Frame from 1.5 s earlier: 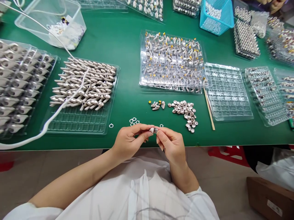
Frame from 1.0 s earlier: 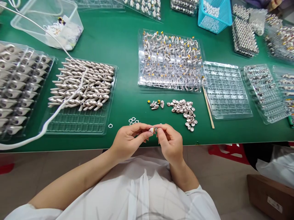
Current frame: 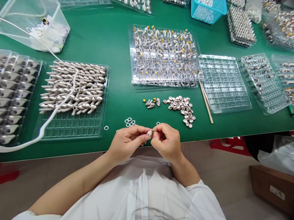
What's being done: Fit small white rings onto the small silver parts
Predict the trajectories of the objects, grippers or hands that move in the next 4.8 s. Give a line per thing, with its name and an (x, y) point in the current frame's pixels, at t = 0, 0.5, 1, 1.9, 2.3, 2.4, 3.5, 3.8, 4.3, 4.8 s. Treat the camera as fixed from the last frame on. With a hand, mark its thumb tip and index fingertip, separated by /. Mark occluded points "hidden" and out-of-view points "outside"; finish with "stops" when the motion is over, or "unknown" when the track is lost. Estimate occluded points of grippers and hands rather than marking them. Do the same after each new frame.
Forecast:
left hand: (150, 137)/(152, 134) (150, 134)/(151, 131) (151, 135)/(152, 129) (146, 133)/(150, 129) (148, 133)/(153, 127) (148, 133)/(154, 127) (149, 132)/(152, 127) (149, 133)/(152, 126) (151, 134)/(152, 130) (149, 136)/(153, 133)
right hand: (157, 134)/(153, 137) (156, 133)/(152, 134) (156, 133)/(153, 130) (151, 134)/(149, 132) (152, 134)/(150, 131) (153, 134)/(151, 131) (154, 134)/(151, 129) (154, 134)/(152, 128) (157, 135)/(152, 129) (157, 137)/(151, 132)

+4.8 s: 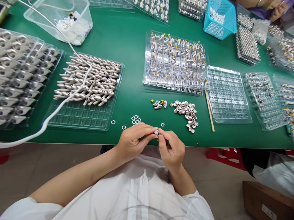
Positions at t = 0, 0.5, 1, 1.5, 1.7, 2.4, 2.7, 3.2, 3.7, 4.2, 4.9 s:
small silver earbud-shaped part: (157, 132) (157, 139) (157, 139) (157, 140) (156, 140) (155, 138) (155, 139) (154, 139) (154, 139) (152, 140) (154, 136)
left hand: (155, 135)/(160, 133) (150, 141)/(161, 138) (150, 141)/(157, 138) (148, 141)/(156, 140) (148, 142)/(156, 140) (146, 141)/(155, 140) (147, 142)/(155, 140) (146, 142)/(155, 140) (147, 141)/(154, 140) (148, 142)/(154, 141) (149, 138)/(156, 135)
right hand: (162, 137)/(158, 131) (160, 141)/(159, 137) (160, 142)/(158, 138) (160, 142)/(158, 137) (158, 142)/(157, 138) (157, 144)/(156, 137) (156, 143)/(154, 137) (156, 143)/(154, 138) (156, 143)/(154, 139) (155, 144)/(153, 142) (154, 144)/(153, 135)

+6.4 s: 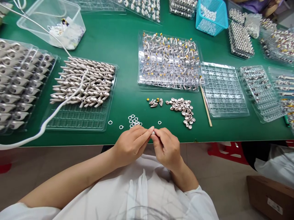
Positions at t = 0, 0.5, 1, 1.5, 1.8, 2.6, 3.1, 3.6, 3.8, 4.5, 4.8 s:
left hand: (148, 137)/(158, 129) (149, 134)/(154, 132) (149, 134)/(155, 131) (150, 133)/(154, 131) (150, 130)/(155, 128) (151, 134)/(157, 133) (149, 136)/(156, 133) (147, 136)/(155, 133) (149, 137)/(154, 135) (148, 137)/(153, 135) (148, 136)/(151, 138)
right hand: (155, 137)/(151, 133) (154, 136)/(151, 129) (154, 136)/(150, 129) (154, 135)/(150, 126) (155, 133)/(151, 124) (157, 135)/(151, 128) (155, 137)/(149, 128) (155, 137)/(148, 134) (154, 137)/(149, 135) (153, 137)/(149, 137) (152, 136)/(149, 139)

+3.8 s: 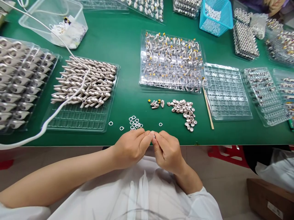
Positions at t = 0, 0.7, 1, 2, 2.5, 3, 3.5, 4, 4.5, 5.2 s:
left hand: (149, 140)/(155, 138) (148, 139)/(154, 138) (148, 138)/(152, 140) (145, 137)/(151, 139) (142, 142)/(153, 139) (145, 144)/(154, 143) (146, 142)/(150, 143) (144, 138)/(149, 140) (145, 138)/(149, 138) (146, 135)/(154, 133)
right hand: (155, 140)/(150, 138) (153, 140)/(149, 140) (153, 139)/(150, 141) (154, 141)/(149, 132) (154, 144)/(148, 139) (153, 143)/(148, 144) (151, 142)/(148, 144) (149, 140)/(146, 141) (150, 139)/(146, 139) (153, 138)/(150, 128)

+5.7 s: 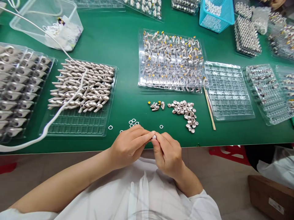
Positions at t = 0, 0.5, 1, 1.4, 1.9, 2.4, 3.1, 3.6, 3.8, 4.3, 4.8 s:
small silver earbud-shaped part: (154, 137) (156, 140) (154, 143) (155, 141) (154, 142) (153, 143) (152, 142) (152, 140) (151, 140) (150, 139) (153, 137)
left hand: (147, 140)/(158, 136) (150, 143)/(160, 138) (153, 146)/(154, 139) (149, 144)/(158, 140) (148, 146)/(156, 142) (147, 147)/(156, 144) (146, 144)/(154, 144) (149, 144)/(155, 145) (148, 144)/(155, 143) (146, 142)/(150, 144) (149, 138)/(155, 137)
right hand: (155, 142)/(152, 134) (159, 144)/(153, 140) (157, 149)/(152, 140) (157, 145)/(152, 139) (157, 148)/(151, 144) (155, 148)/(150, 149) (154, 146)/(149, 148) (153, 146)/(148, 145) (152, 145)/(148, 144) (150, 144)/(147, 145) (155, 142)/(150, 134)

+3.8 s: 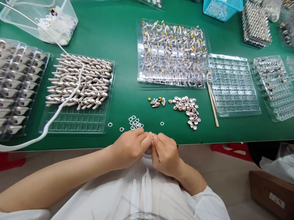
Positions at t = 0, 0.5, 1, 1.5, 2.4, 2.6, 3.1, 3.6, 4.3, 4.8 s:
small silver earbud-shaped part: (152, 137) (150, 136) (154, 134) (154, 131) (155, 137) (156, 138) (158, 137) (155, 142) (157, 138) (155, 142)
left hand: (148, 141)/(155, 141) (147, 140)/(151, 141) (149, 135)/(155, 134) (156, 135)/(156, 131) (157, 138)/(152, 144) (157, 139)/(153, 145) (158, 136)/(157, 145) (159, 148)/(155, 146) (150, 141)/(160, 138) (148, 144)/(158, 144)
right hand: (153, 142)/(148, 141) (151, 141)/(147, 142) (155, 139)/(150, 131) (159, 140)/(157, 128) (157, 141)/(153, 132) (157, 141)/(154, 136) (162, 137)/(158, 135) (159, 145)/(153, 136) (159, 144)/(154, 136) (156, 148)/(151, 136)

